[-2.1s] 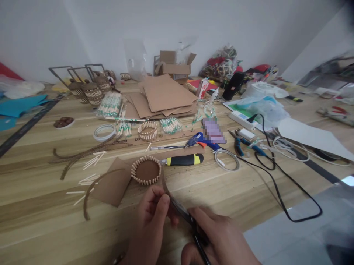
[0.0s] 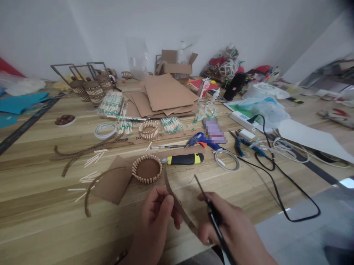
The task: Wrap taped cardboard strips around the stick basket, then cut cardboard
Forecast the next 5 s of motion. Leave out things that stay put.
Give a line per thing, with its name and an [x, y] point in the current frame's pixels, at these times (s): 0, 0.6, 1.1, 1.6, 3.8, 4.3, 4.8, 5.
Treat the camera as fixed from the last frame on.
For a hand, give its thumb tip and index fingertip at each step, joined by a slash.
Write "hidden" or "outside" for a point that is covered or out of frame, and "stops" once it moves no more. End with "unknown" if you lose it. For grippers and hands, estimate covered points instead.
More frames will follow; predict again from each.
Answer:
black-handled scissors: [213, 216] [223, 177] stops
narrow cardboard strip: [176, 205] [170, 244] [157, 259] [162, 214] [159, 209] [160, 204] [161, 200] [157, 199]
thin roll of double-sided tape: [227, 160] [227, 160] [227, 160] [227, 160] [227, 160] [225, 158] [221, 168] [197, 186]
left hand: [174, 194]/[173, 205] [173, 243]/[169, 251] unknown
right hand: [196, 218]/[194, 205] [201, 250]/[196, 248] [184, 245]/[196, 259] [187, 204]/[196, 210] [201, 200]/[202, 194] [238, 166]/[231, 169] [235, 182]/[231, 184] [211, 206]/[208, 209]

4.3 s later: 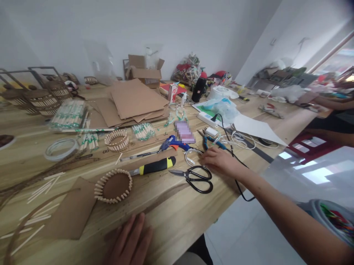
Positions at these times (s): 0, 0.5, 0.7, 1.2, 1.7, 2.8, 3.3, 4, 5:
narrow cardboard strip: [135, 221] [136, 216] [127, 218] [128, 226] [138, 218] [139, 220] [139, 220] [141, 217] [145, 225]
thin roll of double-sided tape: [195, 157] [186, 170] [165, 194] [152, 227] [165, 238] [153, 228] [154, 227] [155, 223] [160, 231]
right hand: [205, 162]/[200, 166] [198, 181]/[194, 184] [179, 210]/[175, 216] outside/[168, 250] [178, 227]/[186, 240] [127, 230]/[133, 228] [129, 231]/[134, 230] [133, 224]/[138, 231] [140, 232]/[142, 240]

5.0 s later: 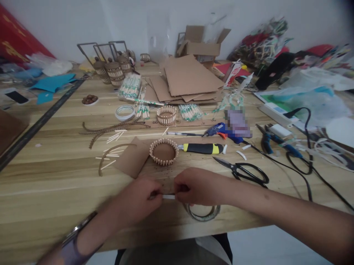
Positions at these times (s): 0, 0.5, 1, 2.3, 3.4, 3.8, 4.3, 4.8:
narrow cardboard strip: [188, 193] [196, 188] [184, 192] [174, 191] [174, 190] [175, 190] [174, 187] [175, 192]
thin roll of double-sided tape: [202, 204] [203, 205] [203, 206] [199, 198] [199, 196] [201, 197] [201, 201] [202, 202]
left hand: [157, 197]/[157, 206] [158, 197]/[156, 204] [150, 191]/[145, 206] [154, 212]/[163, 204] [158, 205]/[170, 192] [160, 204]/[170, 193] [165, 190]/[169, 194] unknown
right hand: [183, 196]/[184, 203] [183, 225]/[175, 223] [181, 195]/[185, 198] [176, 192]/[182, 195] [178, 190]/[184, 193] [184, 188]/[189, 193] [184, 191]/[186, 197] [183, 201]/[182, 205]

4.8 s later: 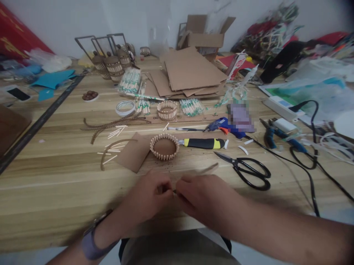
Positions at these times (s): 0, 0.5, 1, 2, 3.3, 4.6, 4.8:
narrow cardboard strip: [175, 186] [176, 190] [171, 187] [170, 188] [170, 188] [167, 190] [167, 190]
thin roll of double-sided tape: [202, 195] [203, 196] [204, 197] [202, 196] [212, 195] [205, 195] hidden
right hand: [183, 194]/[183, 199] [190, 223]/[190, 231] [186, 188]/[187, 193] [183, 184]/[185, 192] [187, 185]/[193, 191] [192, 184]/[191, 188] [196, 189]/[193, 195]

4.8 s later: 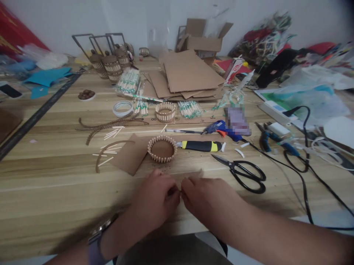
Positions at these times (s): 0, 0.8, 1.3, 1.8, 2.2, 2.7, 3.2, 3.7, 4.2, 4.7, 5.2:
narrow cardboard strip: [165, 194] [171, 213] [165, 193] [159, 197] [155, 197] [154, 199] [153, 199] [153, 199] [153, 199] [153, 199] [149, 203]
thin roll of double-sided tape: hidden hidden hidden [211, 212] [207, 213] [205, 214] [205, 213] [219, 208] [220, 209] [220, 209] [210, 202]
left hand: [175, 192]/[174, 202] [179, 205]/[179, 215] [172, 193]/[173, 202] [166, 195]/[174, 202] [167, 197]/[173, 201] [164, 202]/[175, 205] [171, 207]/[180, 199] [170, 208]/[179, 200] [170, 208]/[180, 199] [171, 206]/[182, 195] [182, 195]/[183, 203]
right hand: [193, 192]/[190, 198] [204, 228]/[191, 227] [205, 229]/[197, 240] [194, 193]/[193, 199] [190, 191]/[188, 196] [187, 189]/[187, 194] [187, 189]/[187, 194] [196, 192]/[199, 199] [199, 190]/[202, 198] [196, 189]/[201, 197] [197, 192]/[196, 196]

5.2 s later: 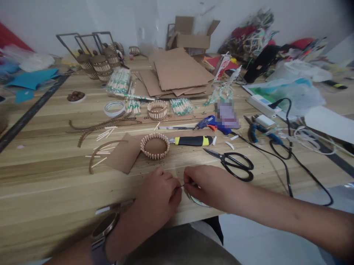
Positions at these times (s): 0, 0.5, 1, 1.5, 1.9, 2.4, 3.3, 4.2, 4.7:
thin roll of double-sided tape: [202, 193] [207, 188] [216, 206] [208, 207] [206, 206] [205, 207] [220, 203] [220, 200] [219, 198]
left hand: [176, 188]/[178, 196] [175, 181]/[175, 191] [168, 194]/[174, 197] [168, 199]/[175, 198] [168, 203]/[178, 195] [168, 206]/[180, 192] [167, 210]/[180, 195] [165, 209]/[179, 196] [167, 202]/[177, 194]
right hand: [190, 184]/[190, 188] [195, 195]/[189, 203] [205, 198]/[204, 203] [191, 191]/[189, 196] [189, 190]/[186, 195] [185, 190]/[186, 194] [197, 190]/[199, 198] [197, 188]/[201, 195] [197, 185]/[199, 189]

